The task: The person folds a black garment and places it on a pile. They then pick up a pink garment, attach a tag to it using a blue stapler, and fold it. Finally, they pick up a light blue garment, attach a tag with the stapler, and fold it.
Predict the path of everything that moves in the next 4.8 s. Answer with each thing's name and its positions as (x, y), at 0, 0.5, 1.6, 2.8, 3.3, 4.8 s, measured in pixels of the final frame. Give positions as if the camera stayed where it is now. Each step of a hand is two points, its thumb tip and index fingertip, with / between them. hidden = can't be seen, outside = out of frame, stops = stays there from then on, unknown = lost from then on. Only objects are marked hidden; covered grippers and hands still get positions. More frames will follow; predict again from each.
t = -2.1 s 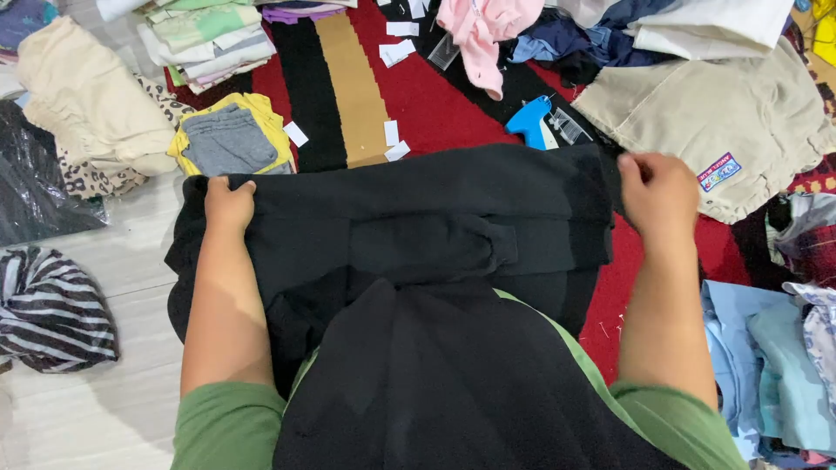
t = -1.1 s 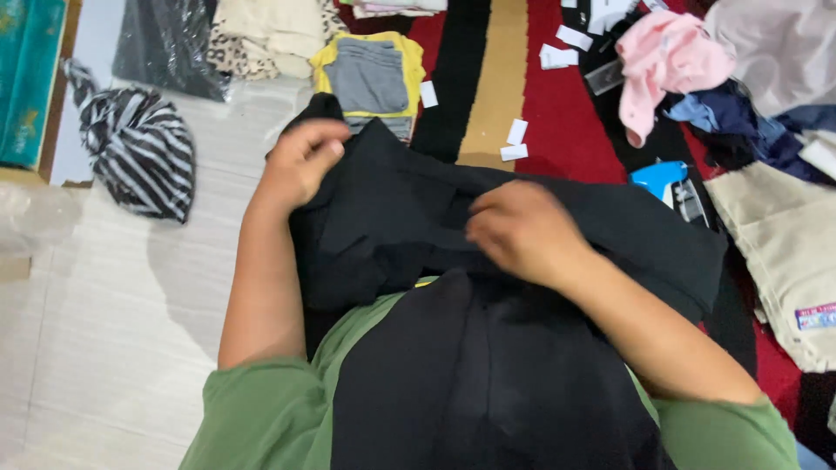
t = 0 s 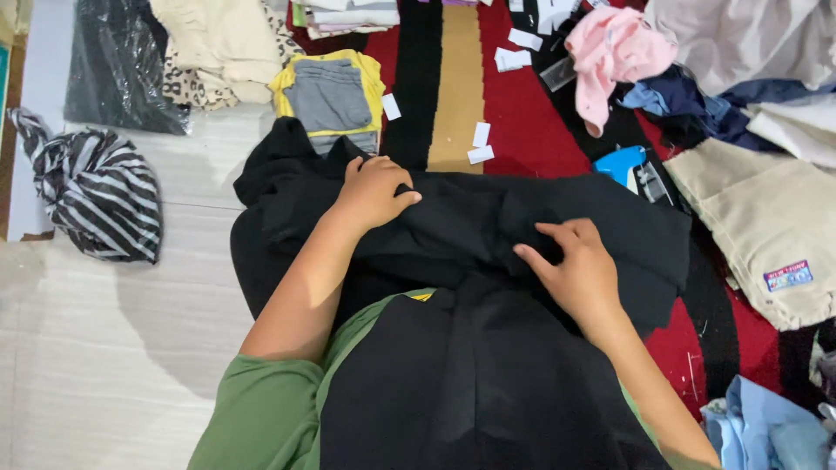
black sweatshirt: (460, 228) (464, 227) (478, 224) (494, 232) (530, 243) (462, 183)
left hand: (417, 197)/(409, 193) (380, 189)/(377, 186) (546, 285)/(566, 213) (249, 161)/(249, 158) (421, 257)/(435, 240) (401, 164)/(391, 153)
right hand: (524, 249)/(543, 229) (518, 250)/(530, 228) (714, 281)/(646, 272) (756, 295)/(745, 275) (786, 302)/(779, 277) (401, 212)/(407, 200)

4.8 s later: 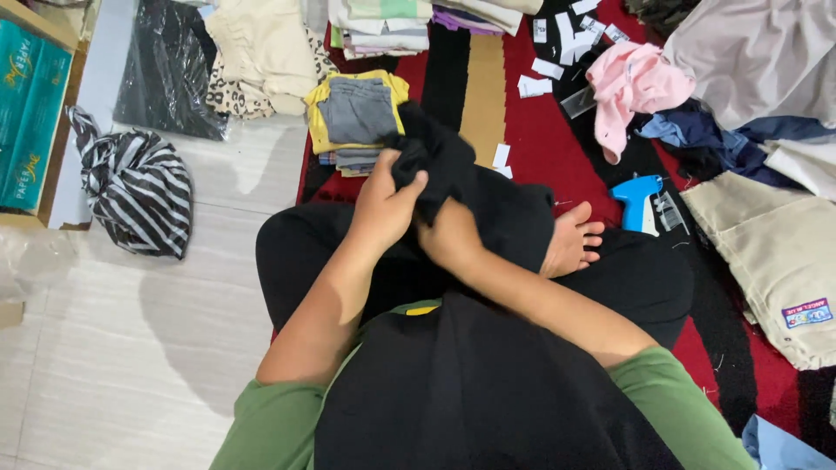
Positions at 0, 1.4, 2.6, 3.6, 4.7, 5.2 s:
black sweatshirt: (477, 193) (466, 116) (483, 125) (473, 121) (475, 122) (485, 117)
left hand: (422, 171)/(413, 162) (432, 174)/(426, 159) (453, 56)/(434, 68) (456, 160)/(420, 160) (457, 148)/(424, 158) (471, 137)/(452, 142)
right hand: (417, 219)/(423, 209) (509, 180)/(529, 166) (515, 154)/(523, 146) (518, 184)/(540, 170) (510, 160)/(530, 157) (513, 141)/(523, 141)

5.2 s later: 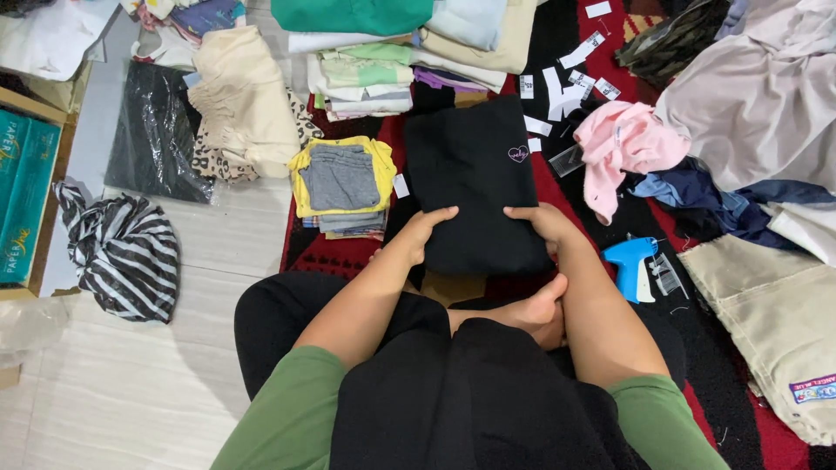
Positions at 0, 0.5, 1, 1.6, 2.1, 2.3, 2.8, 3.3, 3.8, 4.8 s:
black sweatshirt: (475, 185) (485, 250) (522, 122) outside outside outside outside outside outside outside
left hand: (459, 209)/(443, 208) (431, 224)/(437, 227) (463, 103)/(450, 97) outside (471, 22)/(417, 48) outside outside outside (476, 160)/(480, 167) (470, 285)/(459, 275)
right hand: (503, 211)/(515, 207) (549, 244)/(546, 230) (600, 105)/(610, 74) (530, 196)/(516, 176) (499, 196)/(500, 177) (499, 203)/(498, 178) (497, 214)/(498, 188) (501, 218)/(502, 193) (495, 220)/(498, 203) (583, 179)/(587, 167)

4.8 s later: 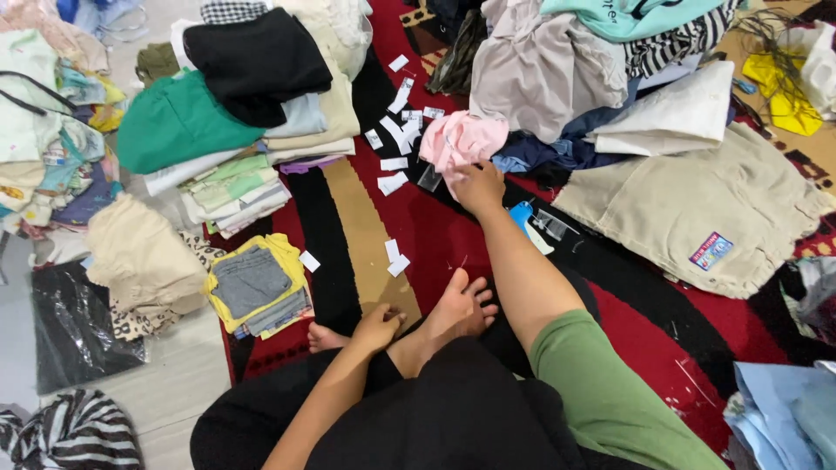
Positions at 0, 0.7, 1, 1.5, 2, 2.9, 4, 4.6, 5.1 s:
small pink garment: (461, 144) (412, 178) (369, 263) (366, 277) (386, 286) (392, 257) (404, 260) (396, 264) (393, 301)
left hand: (406, 317)/(398, 312) (383, 288)/(380, 280) (329, 292)/(332, 285) (312, 286)/(312, 281) (323, 289)/(321, 271) (362, 314)/(344, 268) (344, 307)/(338, 296) (308, 290)/(335, 285) (355, 289)/(353, 287)
right hand: (455, 182)/(455, 171) (403, 198)/(409, 184) (388, 261)/(380, 234) (386, 291)/(378, 247) (373, 268)/(371, 278) (360, 316)/(359, 297) (401, 228)/(395, 234) (399, 216)/(390, 218) (376, 274)/(379, 277)

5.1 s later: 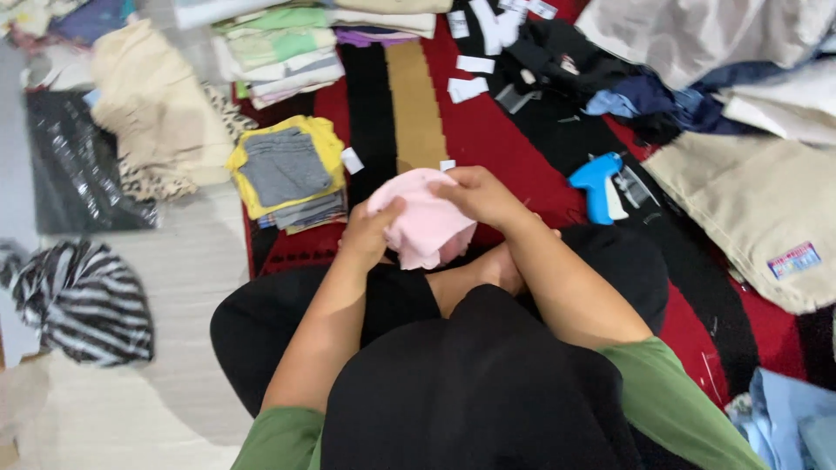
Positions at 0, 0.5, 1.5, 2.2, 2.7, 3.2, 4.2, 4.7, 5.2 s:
white paper tag: (474, 64) (474, 64) (474, 64) (474, 64) (474, 64) (474, 64) (467, 60) (481, 75) (413, 193)
small clear plastic bag: (513, 98) (513, 98) (513, 98) (511, 93) (521, 98) (513, 123) stops
left hand: (402, 203)/(398, 198) (417, 205)/(407, 199) (409, 198)/(397, 195) (412, 201)/(402, 202) (407, 202)/(398, 202) (405, 203)/(394, 203) (411, 208)/(404, 208) (397, 198)/(350, 158) (412, 194)/(406, 187)
right hand: (436, 192)/(438, 196) (440, 199)/(439, 183) (594, 173)/(600, 178) (514, 124)/(507, 101) (523, 104)/(524, 102) (559, 133)/(560, 124) (483, 69)/(483, 66) (480, 83)/(475, 79) (422, 198)/(409, 194)

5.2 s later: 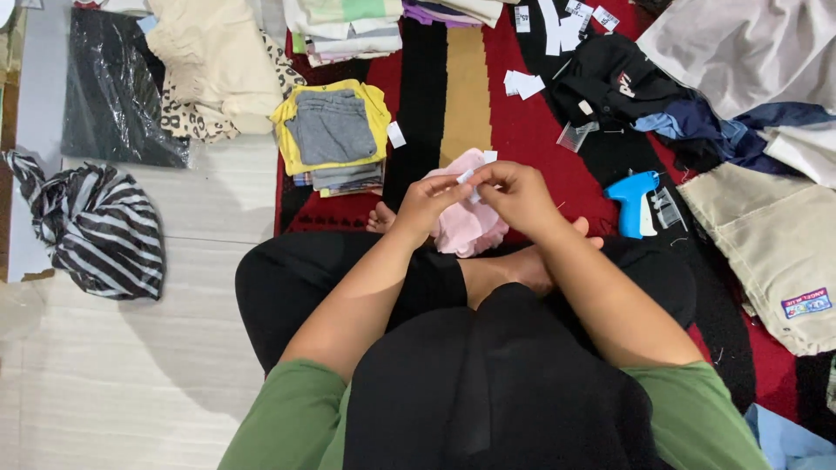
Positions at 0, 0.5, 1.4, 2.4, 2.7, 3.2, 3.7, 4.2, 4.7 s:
blue tagging gun: (634, 198) (637, 194) (598, 140) (497, 187) (493, 187) (504, 183) (531, 170) (526, 171) (523, 173)
white paper tag: (469, 184) (446, 178) (429, 182) (450, 182) (453, 180) (460, 175) hidden hidden hidden
left hand: (472, 185)/(464, 177) (459, 185)/(449, 172) (450, 176)/(441, 165) (444, 175)/(439, 171) (447, 177)/(445, 171) (452, 184)/(448, 170) (441, 178)/(438, 169) (439, 178)/(433, 165) (425, 168)/(425, 159)
right hand: (484, 190)/(473, 183) (620, 207)/(655, 195) (586, 176)/(592, 135) (478, 189)/(492, 187) (476, 191)/(489, 188) (483, 179)/(490, 179) (527, 162)/(512, 169) (519, 163)/(506, 172) (515, 167)/(506, 175)

